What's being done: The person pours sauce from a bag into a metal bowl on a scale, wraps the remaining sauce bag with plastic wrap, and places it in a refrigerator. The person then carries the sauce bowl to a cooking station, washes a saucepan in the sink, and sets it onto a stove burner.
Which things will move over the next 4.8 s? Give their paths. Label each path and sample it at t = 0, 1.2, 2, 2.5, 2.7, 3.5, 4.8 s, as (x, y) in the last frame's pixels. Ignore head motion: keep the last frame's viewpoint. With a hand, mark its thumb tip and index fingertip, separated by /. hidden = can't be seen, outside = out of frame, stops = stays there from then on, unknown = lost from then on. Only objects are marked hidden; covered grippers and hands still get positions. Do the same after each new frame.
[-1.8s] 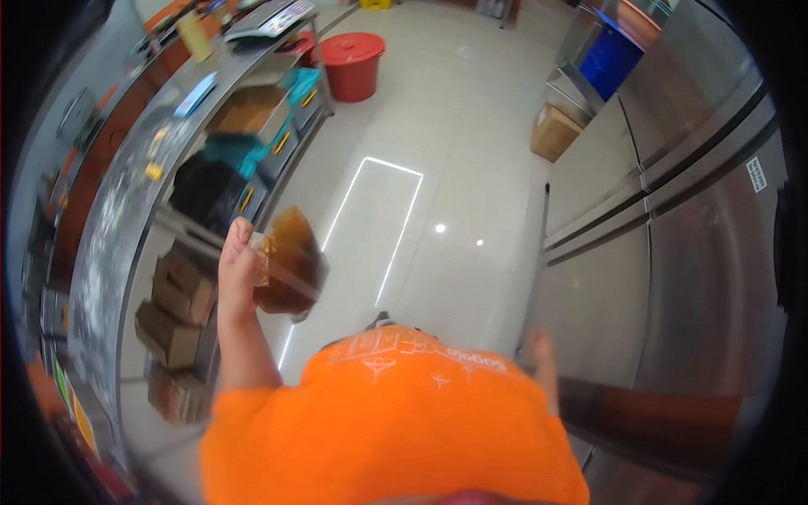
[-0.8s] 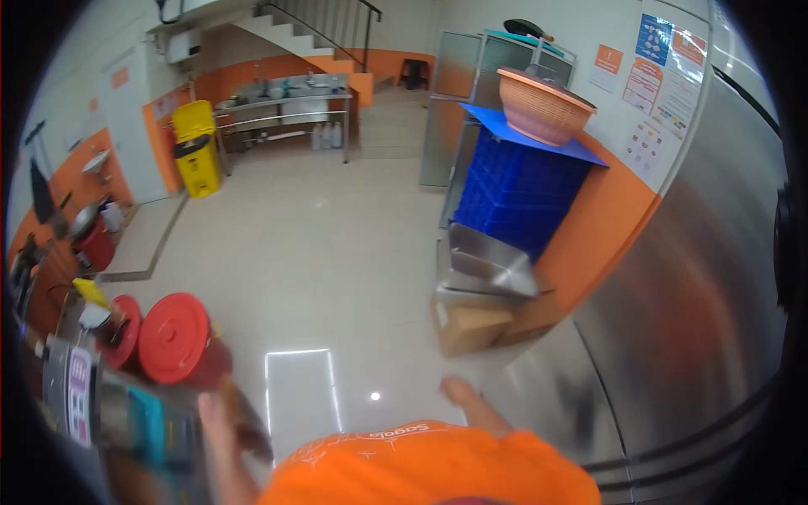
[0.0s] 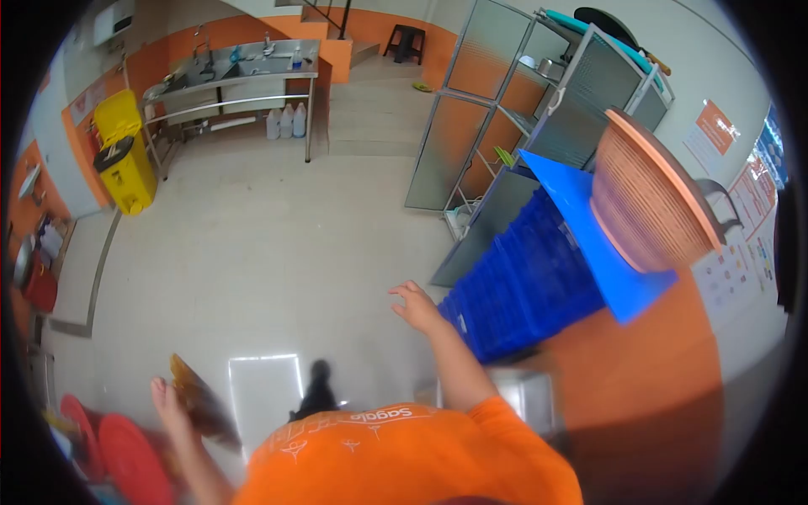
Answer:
clear plastic bag of brown sauce: (202, 401) (408, 111) (444, 105) (456, 111) (459, 119) (436, 113) (449, 152)
left hand: (171, 384)/(166, 387) (406, 100)/(404, 102) (441, 99)/(440, 95) (452, 104)/(451, 102) (456, 110)/(455, 109) (431, 110)/(431, 106) (441, 143)/(441, 141)
right hand: (396, 310)/(393, 303) (430, 190)/(430, 192) (553, 128)/(556, 129) (540, 97)/(539, 98) (520, 101)/(520, 104) (486, 196)/(489, 202) (514, 223)/(517, 224)

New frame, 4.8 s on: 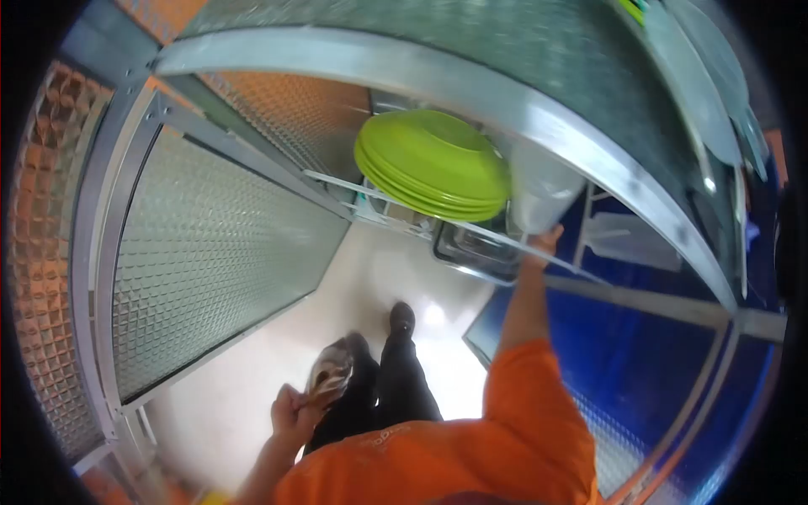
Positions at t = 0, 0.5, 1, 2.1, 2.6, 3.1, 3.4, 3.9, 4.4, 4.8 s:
clear plastic bag of brown sauce: (330, 375) (330, 460) outside hidden outside outside outside outside stops
round metal bowl: hidden (444, 374) outside outside outside outside stops
left hand: (304, 404)/(299, 406) (306, 468)/(302, 471) outside outside outside outside outside outside stops
right hand: (532, 229)/(538, 225) (463, 396)/(467, 396) outside outside outside outside outside stops

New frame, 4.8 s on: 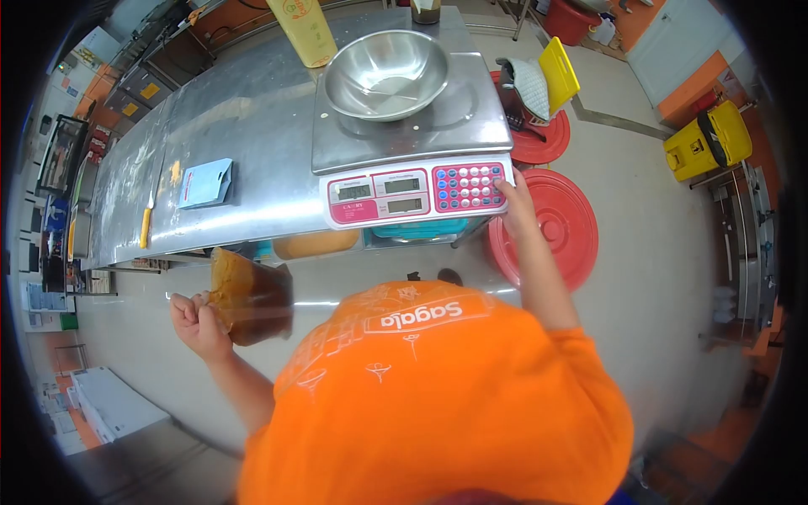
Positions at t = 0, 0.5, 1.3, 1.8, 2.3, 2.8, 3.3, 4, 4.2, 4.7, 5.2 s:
clear plastic bag of brown sauce: (250, 298) (258, 296) (264, 291) (236, 262) (278, 135) (303, 76) (305, 69) (301, 69) (303, 70) (314, 67) (305, 86)
left hand: (207, 306)/(194, 316) (215, 303)/(202, 313) (221, 297)/(209, 307) (177, 265)/(152, 274) (300, 37)/(280, 23) (355, 15)/outside (360, 10)/outside (350, 9)/outside (353, 10)/outside (367, 3)/outside unknown
right hand: (497, 181)/(503, 166) (496, 181)/(503, 167) (497, 189)/(502, 175) (329, 262)/(310, 190) (285, 175)/(275, 140) (302, 99)/(281, 98) (304, 83)/(273, 90) (302, 76)/(267, 92) (305, 75)/(267, 93) (306, 83)/(273, 94) unknown

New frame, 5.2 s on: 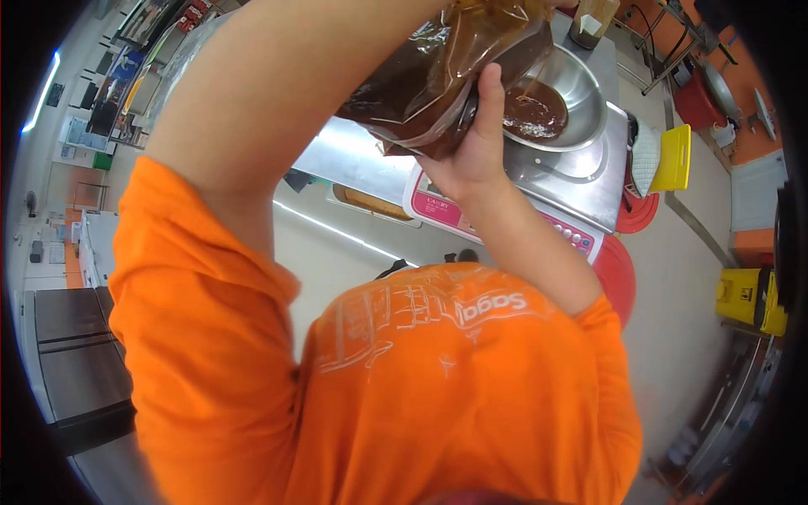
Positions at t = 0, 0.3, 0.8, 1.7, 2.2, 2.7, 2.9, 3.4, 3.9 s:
clear plastic bag of brown sauce: (458, 73) (446, 81) (461, 86) (456, 92) (456, 90) (459, 74) (459, 73) (458, 87) (464, 90)

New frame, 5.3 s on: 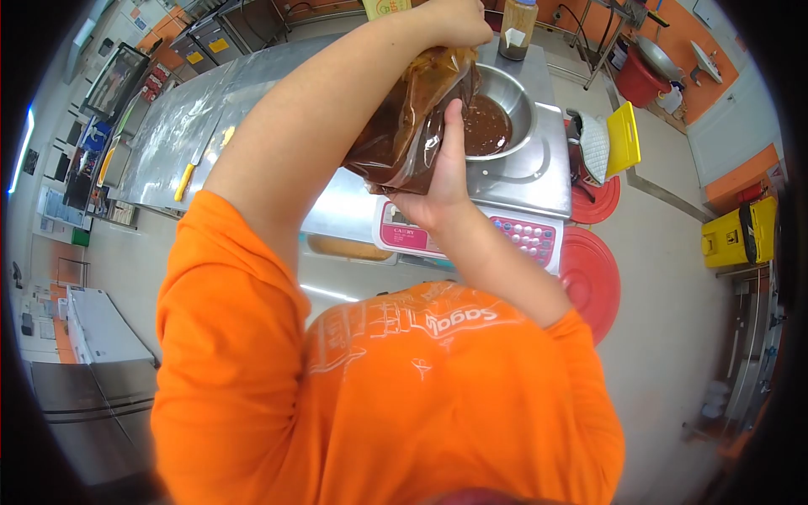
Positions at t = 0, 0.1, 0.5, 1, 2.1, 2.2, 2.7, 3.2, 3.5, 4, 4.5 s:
left hand: (477, 37)/(466, 32) (477, 39)/(467, 32) (481, 39)/(470, 31) (453, 17)/(440, 15) (475, 41)/(460, 32) (475, 43)/(462, 33) (476, 44)/(462, 29) (423, 26)/(405, 25) (405, 17)/(388, 17) (461, 35)/(445, 27) (471, 40)/(457, 30)
right hand: (466, 100)/(383, 99) (472, 99)/(385, 99) (473, 98)/(389, 96) (454, 94)/(396, 100) (476, 105)/(389, 97) (477, 105)/(388, 97) (477, 104)/(387, 96) (438, 116)/(402, 122) (433, 118)/(408, 124) (449, 121)/(381, 116) (470, 116)/(392, 107)

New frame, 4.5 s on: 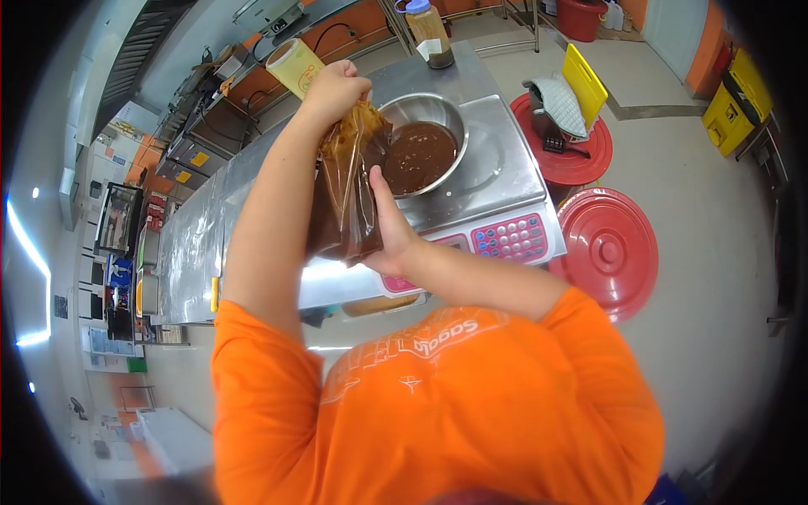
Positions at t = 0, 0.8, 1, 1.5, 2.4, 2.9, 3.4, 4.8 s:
clear plastic bag of brown sauce: (347, 184) (348, 182) (348, 183) (347, 184) (358, 189) (348, 177) (303, 191) (290, 285)
left hand: (365, 88)/(349, 87) (370, 83)/(354, 84) (368, 86)/(354, 86) (312, 92)/(298, 101) (374, 93)/(359, 93) (298, 89)/(286, 100) (204, 158)/(200, 157) (271, 284)/(268, 277)
right hand: (382, 163)/(321, 187) (388, 160)/(323, 182) (384, 160)/(321, 181) (374, 165)/(337, 189) (389, 172)/(331, 192) (399, 193)/(373, 200) (405, 233)/(404, 199) (302, 272)/(307, 263)

